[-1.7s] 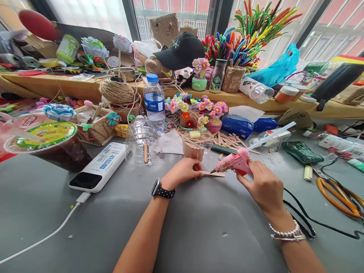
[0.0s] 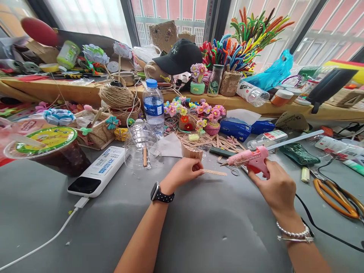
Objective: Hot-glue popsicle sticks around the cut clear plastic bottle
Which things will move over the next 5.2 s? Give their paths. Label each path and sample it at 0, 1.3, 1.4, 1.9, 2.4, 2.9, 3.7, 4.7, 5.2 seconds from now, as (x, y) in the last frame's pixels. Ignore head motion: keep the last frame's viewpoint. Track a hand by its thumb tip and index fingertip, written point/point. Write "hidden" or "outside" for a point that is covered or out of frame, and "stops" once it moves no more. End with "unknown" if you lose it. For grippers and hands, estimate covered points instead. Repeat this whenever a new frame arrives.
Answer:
pink hot glue gun: (254, 158) (258, 161) (258, 161) (261, 165) (259, 166) (259, 166) (261, 168) (265, 167) (265, 167)
wooden popsicle stick: (213, 172) (210, 147) (209, 147) (211, 148) (212, 149) (218, 155) (211, 165) (208, 161) (208, 160)
left hand: (204, 172)/(203, 174) (197, 155)/(196, 154) (197, 155)/(196, 154) (198, 155)/(197, 154) (199, 156)/(198, 155) (205, 159)/(203, 158) (206, 164)/(205, 166) stops
right hand: (250, 168)/(259, 163) (253, 169)/(258, 173) (254, 170)/(259, 174) (257, 172)/(263, 174) (257, 169)/(266, 170) (261, 165)/(266, 164) (254, 164)/(253, 161) (211, 163)/(213, 162) (212, 160)/(214, 162)

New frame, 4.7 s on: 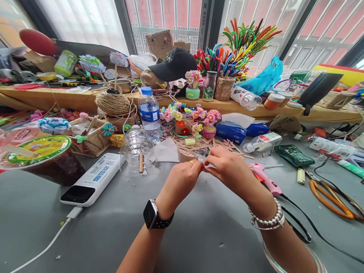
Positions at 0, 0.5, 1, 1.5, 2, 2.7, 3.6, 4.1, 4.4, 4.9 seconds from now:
wooden popsicle stick: (204, 166) (204, 165) (205, 165) (207, 164) (207, 165) (214, 173) (220, 165) (224, 148) (216, 145) (215, 138)
cut clear plastic bottle with popsicle sticks glued on: (189, 155) (189, 155) (189, 155) (189, 155) (189, 155) (189, 155) (189, 154) (195, 160) (199, 163) (201, 164)
left hand: (200, 168)/(200, 171) (200, 167)/(201, 169) (202, 167)/(202, 168) (204, 168)/(206, 166) (203, 169)/(204, 169) (186, 154)/(186, 153) (199, 162)/(177, 142) (200, 159)/(194, 149) (204, 163)/(198, 153) (210, 178)/(190, 144)
right hand: (206, 168)/(208, 166) (207, 165)/(209, 167) (207, 164)/(210, 166) (210, 164)/(212, 165) (209, 163)/(212, 166) (223, 165)/(230, 165) (233, 156)/(239, 156) (234, 141)/(238, 147) (228, 142)/(229, 146) (225, 141)/(227, 143)

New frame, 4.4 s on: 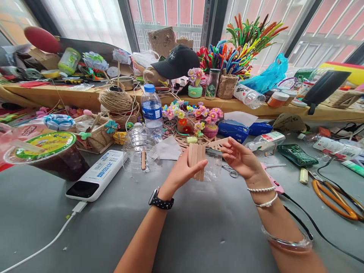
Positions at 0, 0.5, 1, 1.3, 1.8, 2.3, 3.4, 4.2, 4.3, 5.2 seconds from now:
wooden popsicle stick: (218, 143) (218, 136) (219, 132) (220, 132) (226, 149) (218, 165) (211, 161) stops
left hand: (207, 161)/(200, 150) (212, 176)/(192, 142) (209, 166)/(199, 148) (208, 164)/(198, 144) (207, 160)/(195, 143) (206, 160)/(197, 145) (202, 157)/(196, 143) (205, 158)/(198, 142) stops
right hand: (230, 140)/(232, 144) (227, 139)/(230, 142) (229, 139)/(231, 141) (230, 140)/(233, 142) (235, 142)/(240, 147) (228, 152)/(233, 155) (219, 148)/(225, 152) (217, 148)/(224, 151) stops

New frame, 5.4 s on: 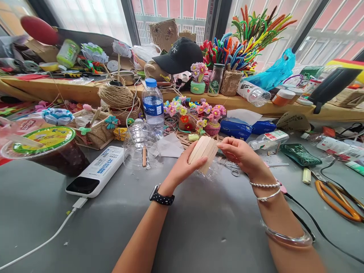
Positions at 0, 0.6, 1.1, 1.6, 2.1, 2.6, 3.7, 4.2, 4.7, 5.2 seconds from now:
left hand: (208, 158)/(201, 140) (208, 160)/(201, 140) (211, 164)/(201, 140) (210, 163)/(201, 140) (208, 162)/(199, 140) (208, 159)/(199, 143) (208, 169)/(199, 140) stops
right hand: (219, 145)/(224, 149) (218, 145)/(223, 149) (218, 145)/(223, 149) (218, 145)/(222, 149) (216, 143)/(218, 143) (213, 144)/(214, 139) (214, 144)/(214, 139) (214, 145)/(215, 140) (214, 145)/(213, 136) (213, 145)/(212, 137)

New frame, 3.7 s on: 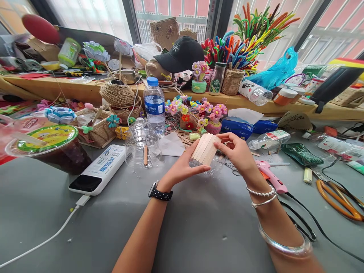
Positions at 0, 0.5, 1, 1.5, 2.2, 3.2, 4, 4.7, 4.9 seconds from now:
wooden popsicle stick: (212, 153) (211, 153) (211, 153) (211, 153) (216, 154) (217, 147) stops
cut clear plastic bottle with popsicle sticks glued on: (206, 152) (206, 152) (206, 153) (206, 152) (208, 152) (206, 140) (205, 140) (206, 143) (206, 143)
left hand: (209, 168)/(200, 139) (210, 169)/(200, 139) (209, 171)/(200, 139) (209, 170)/(200, 139) (211, 170)/(201, 139) (206, 161)/(185, 130) (206, 161)/(185, 130) (206, 158)/(193, 135) (206, 158)/(194, 135)
right hand: (215, 143)/(216, 138) (215, 144)/(216, 139) (215, 144)/(214, 135) (215, 144)/(214, 136) (220, 146)/(224, 153) (221, 148)/(220, 144) (216, 152)/(215, 150) (227, 138)/(227, 142) (227, 138)/(228, 143)

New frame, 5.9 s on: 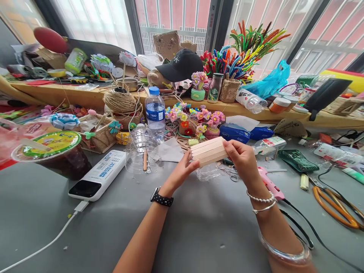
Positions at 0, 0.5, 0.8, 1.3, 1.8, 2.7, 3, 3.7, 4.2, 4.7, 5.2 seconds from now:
cut clear plastic bottle with popsicle sticks glued on: (208, 155) (209, 155) (207, 153) (206, 149) (187, 145) (203, 158) (207, 159) (171, 141) (169, 140) (170, 141) (172, 140)
left hand: (200, 160)/(201, 145) (198, 161)/(193, 144) (198, 160)/(190, 143) (201, 164)/(184, 137) (163, 149)/(192, 139) (182, 150)/(216, 157) (183, 149)/(215, 156) (153, 146)/(178, 140) (153, 147)/(180, 140) stops
right hand: (225, 143)/(230, 156) (225, 142)/(232, 155) (225, 142)/(230, 154) (224, 143)/(227, 153) (235, 140)/(231, 152) (244, 139)/(204, 136) (246, 138)/(208, 132) (198, 164)/(198, 154) (223, 144)/(222, 146) (220, 146)/(223, 144) (220, 145)/(223, 142)

